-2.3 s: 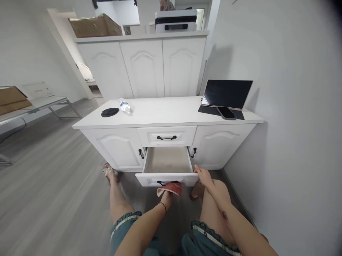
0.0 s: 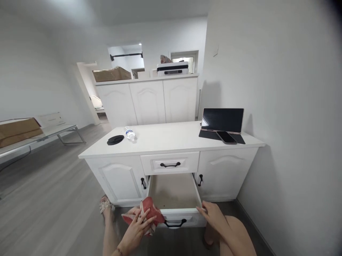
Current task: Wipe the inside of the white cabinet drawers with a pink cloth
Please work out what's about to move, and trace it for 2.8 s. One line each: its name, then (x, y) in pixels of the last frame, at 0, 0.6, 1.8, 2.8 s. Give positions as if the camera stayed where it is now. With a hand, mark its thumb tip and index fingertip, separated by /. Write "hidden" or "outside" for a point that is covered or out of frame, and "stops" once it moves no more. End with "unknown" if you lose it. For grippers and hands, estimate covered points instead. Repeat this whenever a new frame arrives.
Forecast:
pink patterned cloth: (148, 214) (160, 224) (171, 245) (162, 234)
white drawer with black handle: (175, 213) (173, 211) (174, 208) (170, 183)
left hand: (142, 230)/(156, 221) (164, 232)/(163, 219) (157, 228)/(163, 222) (121, 188)/(119, 181)
right hand: (198, 206)/(202, 211) (193, 209)/(193, 205) (175, 219)/(173, 221) (173, 187)/(171, 188)

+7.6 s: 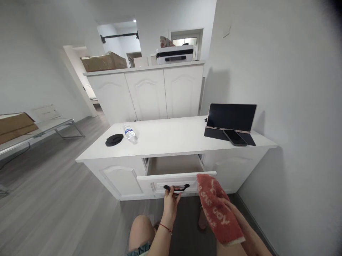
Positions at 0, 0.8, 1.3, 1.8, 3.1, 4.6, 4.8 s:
pink patterned cloth: (218, 208) (174, 176) (166, 178) (160, 179) (184, 164) (168, 171) (170, 164)
white drawer with black handle: (176, 181) (178, 204) stops
left hand: (174, 186)/(172, 188) (176, 210)/(175, 211) (176, 222)/(176, 219) (175, 209)/(176, 213) (174, 210)/(173, 217) (174, 210)/(175, 215) (175, 209)/(176, 214)
right hand: (214, 198)/(211, 201) (176, 176)/(170, 173) unknown

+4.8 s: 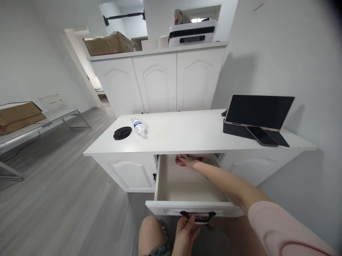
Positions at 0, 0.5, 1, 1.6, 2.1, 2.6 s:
pink patterned cloth: (182, 161) (211, 171) (219, 181) (201, 181) (200, 181) (179, 181)
white drawer with black handle: (196, 207) (195, 194) (192, 185) (195, 188) stops
left hand: (193, 215)/(193, 218) (192, 201)/(193, 203) (191, 194)/(190, 196) (203, 210)/(212, 194) (206, 194)/(217, 182) (181, 190)/(186, 179)
right hand: (185, 168)/(179, 159) (223, 178)/(206, 165) (222, 192)/(214, 181) (205, 189)/(201, 175) (234, 187)/(228, 173) (231, 186)/(224, 177)

